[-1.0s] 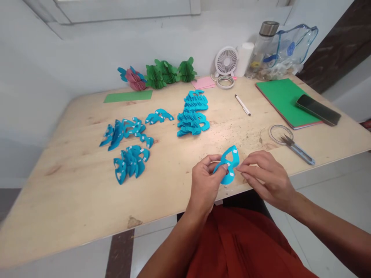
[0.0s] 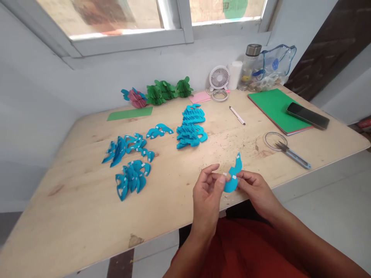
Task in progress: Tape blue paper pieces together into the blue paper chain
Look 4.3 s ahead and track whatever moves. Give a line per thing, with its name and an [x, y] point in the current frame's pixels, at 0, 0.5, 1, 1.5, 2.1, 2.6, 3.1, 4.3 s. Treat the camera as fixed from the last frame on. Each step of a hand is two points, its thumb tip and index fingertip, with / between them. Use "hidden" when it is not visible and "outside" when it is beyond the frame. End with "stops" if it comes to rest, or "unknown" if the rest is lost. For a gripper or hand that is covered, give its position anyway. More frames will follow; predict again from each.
blue wavy paper piece: [234, 175] [229, 171] [227, 175] [139, 180] [115, 193] stops
blue wavy paper piece: [201, 134] [201, 134] [201, 134] [201, 134] [201, 134] [201, 134] [202, 133] [210, 167]
left hand: [223, 175]/[219, 167] [220, 177]/[212, 165] [217, 180]/[212, 168] [125, 193]/[112, 187] [98, 205]/[83, 201] [155, 176]/[151, 169] [188, 155]/[187, 152] [207, 158]/[206, 153]
right hand: [233, 178]/[232, 186] [235, 171]/[229, 177] [229, 167]/[230, 176] [204, 180]/[200, 183] [215, 168]/[213, 168] [206, 136]/[208, 137] [209, 136]/[207, 138] [211, 166]/[219, 176]

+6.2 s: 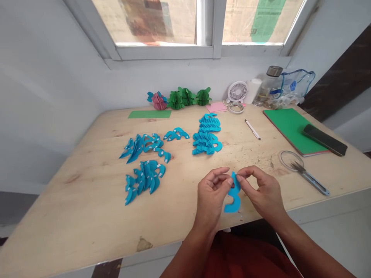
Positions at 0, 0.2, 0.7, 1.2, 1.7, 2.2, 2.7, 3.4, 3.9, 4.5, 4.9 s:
blue wavy paper piece: [234, 194] [232, 193] [239, 192] [240, 192] [234, 196] [232, 197] [239, 200] [244, 205] [242, 202] [243, 194] [217, 179]
left hand: [234, 180]/[230, 172] [231, 179]/[233, 179] [241, 178]/[242, 180] [244, 178]/[245, 181] [239, 182]/[239, 187] [236, 182]/[237, 185] [242, 184]/[241, 188] [246, 183]/[244, 192] [244, 187]/[244, 195] [242, 195]/[240, 187] [221, 180]/[221, 178]
right hand: [239, 176]/[238, 180] [238, 176]/[236, 180] [247, 175]/[244, 179] [250, 176]/[247, 179] [248, 180]/[241, 181] [243, 176]/[242, 181] [251, 179]/[249, 184] [251, 183]/[251, 189] [247, 183]/[247, 185] [245, 177]/[248, 184] [254, 166]/[250, 169]

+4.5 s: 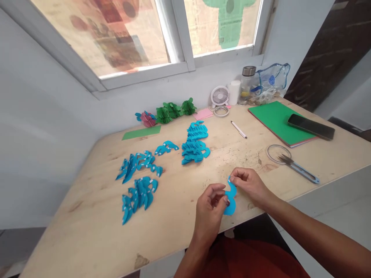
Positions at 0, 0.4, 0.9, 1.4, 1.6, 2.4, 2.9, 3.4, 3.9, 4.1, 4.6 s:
blue wavy paper piece: [231, 196] [207, 184] stops
blue-handled thread snips: [299, 169] [299, 169] [295, 166] [253, 163] [231, 161] stops
left hand: [228, 198]/[226, 190] [210, 185]/[210, 183] [197, 183]/[198, 179] [189, 181]/[193, 177] [191, 175]/[195, 171] [204, 155]/[207, 155] [198, 157]/[200, 150] [197, 158]/[197, 154] [198, 158]/[198, 155] [199, 158]/[198, 158] [201, 162]/[201, 161]
right hand: [229, 179]/[233, 185] [238, 167]/[236, 170] [293, 167]/[296, 164] unknown

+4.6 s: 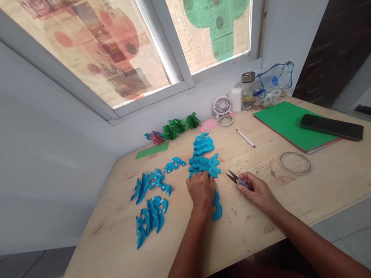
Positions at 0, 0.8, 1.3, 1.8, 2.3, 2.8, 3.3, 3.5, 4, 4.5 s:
blue-handled thread snips: [239, 181] [239, 182] [239, 182] [240, 180] [318, 166] [329, 166] [325, 168] [304, 172] [281, 181] [285, 183]
thin white tape roll: [295, 162] [295, 162] [295, 162] [295, 162] [295, 162] [297, 163] [290, 179] [274, 186] [257, 201] [258, 210]
left hand: [209, 177]/[209, 176] [203, 177]/[203, 171] [209, 181]/[210, 177] [204, 197]/[207, 193] [233, 205]/[238, 202] [296, 180]/[300, 177] [287, 196]/[293, 196] [274, 205]/[279, 204] [261, 217]/[259, 202] [260, 215]/[263, 206]
right hand: [237, 186]/[237, 183] [236, 186]/[237, 183] [236, 187]/[236, 184] [238, 186]/[239, 182] [309, 166]/[313, 164] [323, 163]/[324, 164] [320, 168]/[310, 169] [291, 176]/[288, 174] [263, 188]/[271, 191] [278, 189]/[274, 175]

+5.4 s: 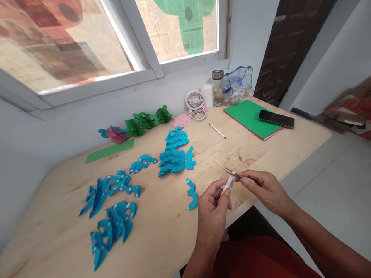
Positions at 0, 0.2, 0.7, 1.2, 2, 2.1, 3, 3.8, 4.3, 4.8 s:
blue-handled thread snips: [238, 176] [238, 177] [243, 179] [243, 181] [243, 181] [243, 181] [241, 183] stops
left hand: [230, 189]/[231, 183] [230, 189]/[232, 183] [228, 186]/[230, 186] [227, 184]/[228, 185] [222, 183]/[224, 182] [223, 183]/[225, 182] [226, 185]/[228, 184] [228, 184]/[229, 184] stops
right hand: [240, 179]/[234, 187] [239, 180]/[233, 186] [239, 183]/[238, 190] [240, 186]/[239, 194] [239, 185]/[237, 186] [238, 186]/[237, 186] [239, 187]/[237, 190] [237, 189]/[236, 186] [238, 189]/[237, 189] [237, 190]/[236, 185]

